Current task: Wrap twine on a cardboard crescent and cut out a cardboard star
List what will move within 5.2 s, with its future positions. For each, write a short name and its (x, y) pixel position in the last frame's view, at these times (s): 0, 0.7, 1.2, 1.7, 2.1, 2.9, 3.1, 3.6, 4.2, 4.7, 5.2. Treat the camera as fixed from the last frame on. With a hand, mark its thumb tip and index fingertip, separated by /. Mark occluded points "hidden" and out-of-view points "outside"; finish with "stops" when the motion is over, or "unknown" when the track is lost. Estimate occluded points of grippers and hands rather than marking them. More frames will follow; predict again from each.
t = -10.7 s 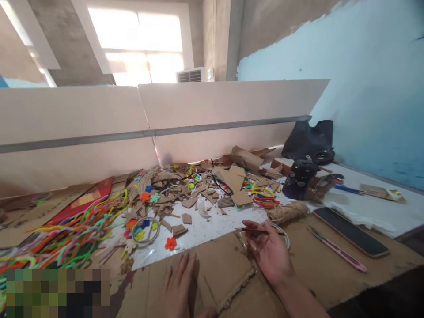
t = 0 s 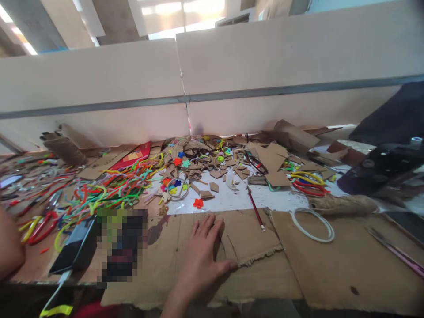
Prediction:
red pencil: (256, 208) (256, 208) (256, 208) (278, 203) (297, 219) (270, 216) (275, 223) (266, 236) (261, 237) stops
left hand: (232, 265)/(223, 220) (231, 261)/(224, 219) (230, 260)/(224, 219) (225, 258)/(224, 216) (229, 258)/(225, 218) (230, 262)/(226, 221) stops

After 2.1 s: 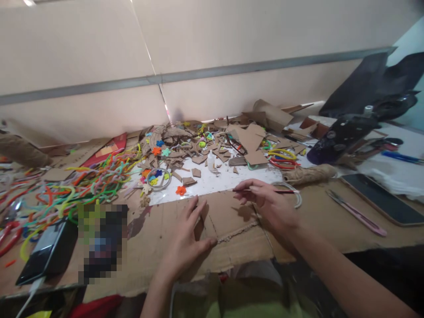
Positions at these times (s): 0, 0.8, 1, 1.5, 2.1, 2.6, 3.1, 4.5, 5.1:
red pencil: (266, 192) (245, 193) (249, 198) (241, 211) (237, 213) (236, 214) (236, 216) (242, 212) (251, 207)
right hand: (247, 188)/(240, 188) (227, 196)/(231, 197) (230, 199)/(230, 199) (226, 212)/(230, 214) (223, 214)/(228, 219) (222, 215)/(226, 220) (222, 217)/(226, 222) (229, 212)/(233, 217) (237, 205)/(242, 210)

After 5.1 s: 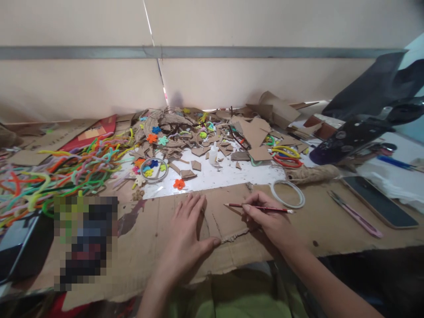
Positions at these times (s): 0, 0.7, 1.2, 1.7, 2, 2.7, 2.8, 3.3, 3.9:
red pencil: (258, 208) (276, 205) (278, 205) (278, 205) (278, 206) (277, 218) (275, 221) (267, 240) (267, 223)
right hand: (243, 205)/(247, 209) (260, 200)/(262, 204) (261, 200)/(264, 204) (262, 199)/(265, 203) (262, 200)/(264, 204) (260, 213)/(262, 217) (258, 216)/(261, 222) (247, 235)/(252, 242) (245, 220)/(246, 218)

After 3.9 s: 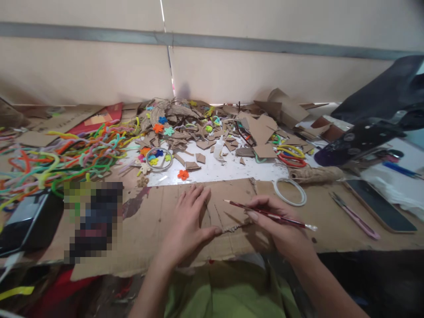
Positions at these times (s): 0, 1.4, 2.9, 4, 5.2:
red pencil: (269, 215) (247, 209) (304, 223) (283, 153) (260, 154)
small cardboard piece with a torn edge: (225, 206) (225, 206) (225, 206) (228, 167) (220, 171)
left hand: (217, 228)/(211, 190) (217, 228)/(212, 190) (214, 222)/(210, 189) (213, 156)/(214, 153) (214, 159)/(218, 160)
right hand: (247, 211)/(248, 209) (232, 209)/(233, 216) (282, 216)/(284, 224) (264, 161)/(263, 153) (246, 153)/(244, 154)

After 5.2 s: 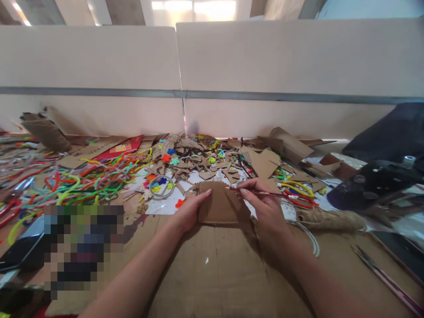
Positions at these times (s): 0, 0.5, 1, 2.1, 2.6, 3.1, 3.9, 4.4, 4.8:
right hand: (241, 189)/(240, 190) (240, 189)/(240, 189) (240, 190)/(239, 191) (235, 196)/(234, 198) (235, 196)/(233, 198) (240, 191)/(239, 192) (240, 189)/(239, 191) (241, 190)/(241, 193) (242, 192)/(241, 195)

